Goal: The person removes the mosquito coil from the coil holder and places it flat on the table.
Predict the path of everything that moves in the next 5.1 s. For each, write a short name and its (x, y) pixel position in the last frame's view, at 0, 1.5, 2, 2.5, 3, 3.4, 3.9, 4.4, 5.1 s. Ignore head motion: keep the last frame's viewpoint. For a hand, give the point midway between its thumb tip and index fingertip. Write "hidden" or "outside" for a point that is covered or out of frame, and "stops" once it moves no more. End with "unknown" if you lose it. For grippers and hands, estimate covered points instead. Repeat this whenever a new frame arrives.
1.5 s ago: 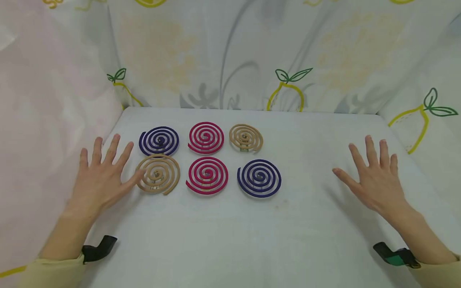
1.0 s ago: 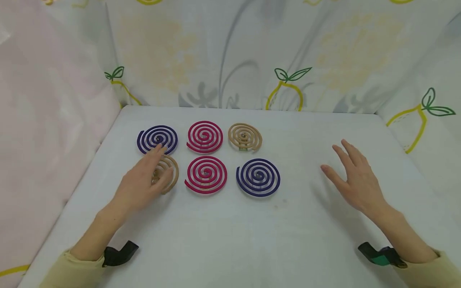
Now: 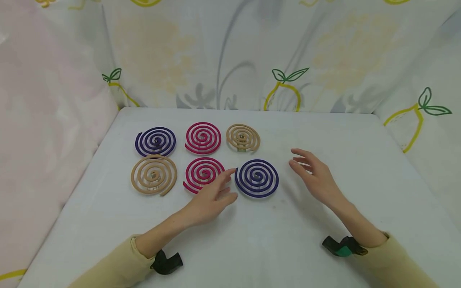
purple mosquito coil: (257, 178) (257, 178) (257, 177) (258, 175) (260, 172) (268, 164) (274, 158) (278, 154) (280, 137)
left hand: (232, 183) (235, 178) (235, 178) (235, 176) (237, 174) (244, 165) (251, 158) (256, 154) (258, 137)
right hand: (287, 156) (268, 167) (267, 168) (268, 167) (271, 162) (280, 157) (286, 150) (291, 148) (294, 133)

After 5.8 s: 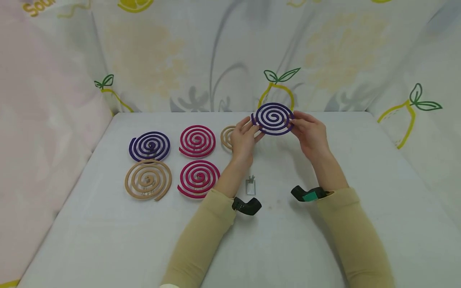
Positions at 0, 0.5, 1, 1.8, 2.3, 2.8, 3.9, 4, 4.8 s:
purple mosquito coil: (273, 118) (273, 113) (272, 116) (273, 122) (275, 125) stops
left hand: (251, 121) (252, 116) (251, 119) (251, 124) (256, 127) (260, 132) (262, 133) stops
right hand: (288, 115) (288, 110) (287, 113) (288, 120) (291, 124) (290, 128) (287, 126) stops

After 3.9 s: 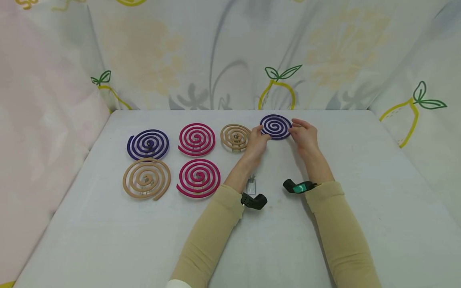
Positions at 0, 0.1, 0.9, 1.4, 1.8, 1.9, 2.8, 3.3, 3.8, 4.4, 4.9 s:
left hand: (263, 131) (263, 131) (262, 134) (261, 121) (247, 118) (237, 119) (217, 127) (219, 130) (221, 131) (220, 133) (220, 135)
right hand: (288, 124) (288, 124) (287, 125) (292, 107) (290, 98) (288, 98) (267, 111) (259, 122) (253, 129) (252, 133) (251, 134)

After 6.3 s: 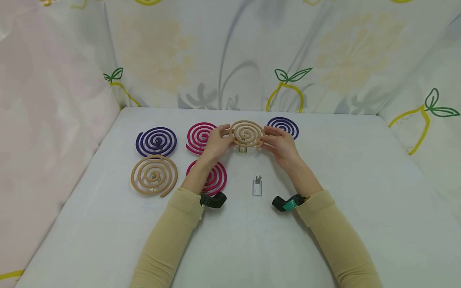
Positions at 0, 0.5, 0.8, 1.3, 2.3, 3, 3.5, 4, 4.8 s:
tan mosquito coil: (247, 134) (249, 132) (251, 132) (253, 131) (256, 131) (267, 133) (276, 137) (282, 141) (286, 146)
left hand: (228, 131) (231, 129) (232, 128) (236, 128) (238, 129) (248, 129) (257, 133) (262, 136) (264, 143)
right hand: (260, 131) (263, 130) (264, 129) (267, 127) (269, 126) (281, 129) (291, 133) (298, 137) (301, 142)

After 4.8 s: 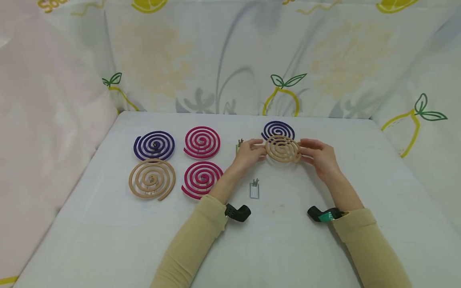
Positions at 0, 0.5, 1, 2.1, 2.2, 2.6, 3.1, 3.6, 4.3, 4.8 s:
tan mosquito coil: (282, 149) (284, 153) (286, 157) (286, 159) (286, 158) (286, 157) (284, 155) stops

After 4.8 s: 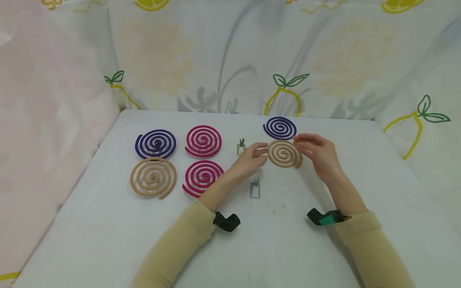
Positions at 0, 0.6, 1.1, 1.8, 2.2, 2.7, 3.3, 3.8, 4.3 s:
left hand: (264, 151) (235, 163) (197, 158) (191, 165) (192, 167) (191, 169) (190, 171) stops
right hand: (294, 139) (273, 146) (253, 152) (230, 160) (226, 169) (221, 175) stops

